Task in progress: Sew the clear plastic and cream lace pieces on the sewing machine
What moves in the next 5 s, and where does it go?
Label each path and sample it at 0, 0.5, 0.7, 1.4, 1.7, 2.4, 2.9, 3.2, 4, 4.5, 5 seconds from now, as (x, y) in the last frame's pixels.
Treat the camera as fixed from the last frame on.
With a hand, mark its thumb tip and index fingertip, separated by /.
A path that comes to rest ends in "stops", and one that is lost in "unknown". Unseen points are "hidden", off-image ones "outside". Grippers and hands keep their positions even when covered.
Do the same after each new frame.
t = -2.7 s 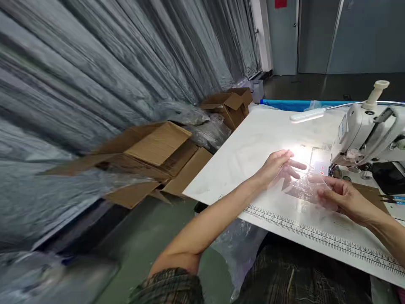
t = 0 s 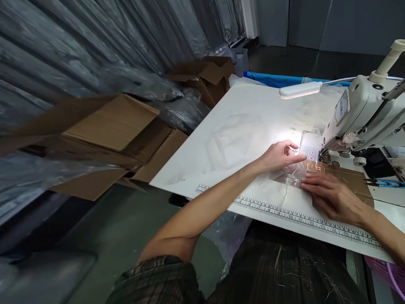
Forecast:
clear plastic piece: (296, 173) (303, 161) (306, 158) (311, 170) (313, 170) (312, 174) stops
left hand: (305, 159)/(299, 151) (308, 143)/(309, 144) (316, 140)/(314, 139) (309, 178)/(301, 179) (308, 171)/(306, 174) (305, 180)/(309, 182) (306, 179)/(306, 180) (305, 180)/(303, 180) (308, 179)/(308, 179) (305, 181)/(307, 182) (307, 181)/(304, 181)
right hand: (315, 195)/(298, 189) (315, 185)/(300, 176) (316, 182)/(303, 174) (323, 180)/(313, 163) (333, 175)/(322, 173) (325, 190)/(311, 186) (325, 178)/(312, 171) (324, 176)/(313, 168) (326, 179)/(312, 173) (325, 179)/(312, 173) (331, 176)/(318, 168)

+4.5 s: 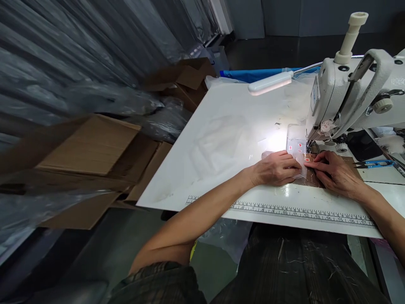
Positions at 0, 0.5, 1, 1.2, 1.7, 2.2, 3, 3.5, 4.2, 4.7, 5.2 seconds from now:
clear plastic piece: (301, 166) (300, 166) (300, 166) (300, 166) (298, 164) (299, 164) (299, 153) stops
left hand: (296, 174)/(298, 175) (297, 174)/(295, 175) (297, 175)/(298, 174) (298, 177)/(298, 174) (299, 175)/(295, 163) (302, 174)/(299, 160) (302, 158)/(305, 150) (302, 159)/(304, 151) (301, 167)/(299, 170) (303, 168)/(300, 170) (299, 170)/(299, 171)
right hand: (315, 170)/(302, 166) (320, 166)/(306, 160) (316, 174)/(303, 171) (314, 176)/(301, 174) (314, 178)/(301, 173) (315, 177)/(302, 173) (315, 169)/(304, 164) stops

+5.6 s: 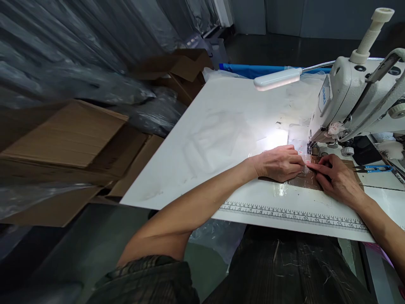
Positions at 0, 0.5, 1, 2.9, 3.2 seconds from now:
clear plastic piece: (302, 154) (301, 150) (301, 146) (300, 136) (300, 134)
left hand: (299, 169)/(297, 174) (299, 176)/(300, 173) (297, 172)/(299, 168) (301, 162)/(304, 149) (300, 153)/(306, 145)
right hand: (316, 171)/(305, 163) (317, 171)/(306, 163) (315, 167)/(305, 159) (323, 162)/(320, 160) (323, 164)/(319, 157)

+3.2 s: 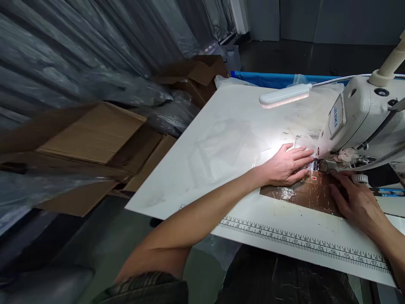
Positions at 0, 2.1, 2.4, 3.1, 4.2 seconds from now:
clear plastic piece: hidden hidden hidden (305, 196) (305, 171)
left hand: (307, 170)/(314, 160) (243, 162)/(246, 155) (246, 159)/(248, 159) (304, 211)/(299, 201) unknown

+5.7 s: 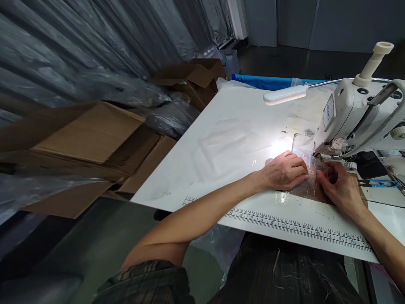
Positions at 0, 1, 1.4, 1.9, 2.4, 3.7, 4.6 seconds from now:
clear plastic piece: (309, 171) (307, 173) (305, 173) (306, 173) (306, 171) (306, 169) (306, 163)
left hand: (308, 176)/(302, 176) (308, 177)/(306, 178) (305, 179)/(304, 181) (305, 180)/(304, 181) (305, 179)/(301, 180) (307, 174)/(304, 172) (308, 169)/(307, 163)
right hand: (319, 170)/(321, 167) (320, 176)/(310, 170) (316, 180)/(306, 171) (325, 177)/(313, 167) (326, 177)/(315, 169) (318, 188)/(308, 181) (318, 182)/(309, 174)

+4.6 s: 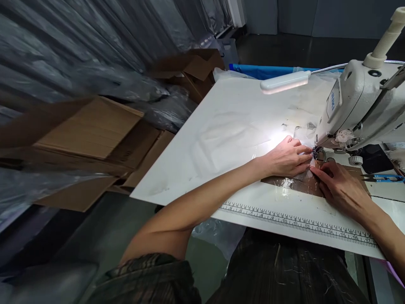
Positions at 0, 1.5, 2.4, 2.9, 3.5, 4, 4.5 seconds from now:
clear plastic piece: (308, 157) (309, 156) (308, 157) (307, 156) (307, 154) (306, 150) (306, 147)
left hand: (310, 164)/(309, 158) (310, 166)/(309, 159) (306, 176)/(304, 176) (306, 173)/(305, 174) (306, 174)/(301, 176) (305, 177)/(301, 172) (306, 173)/(304, 167)

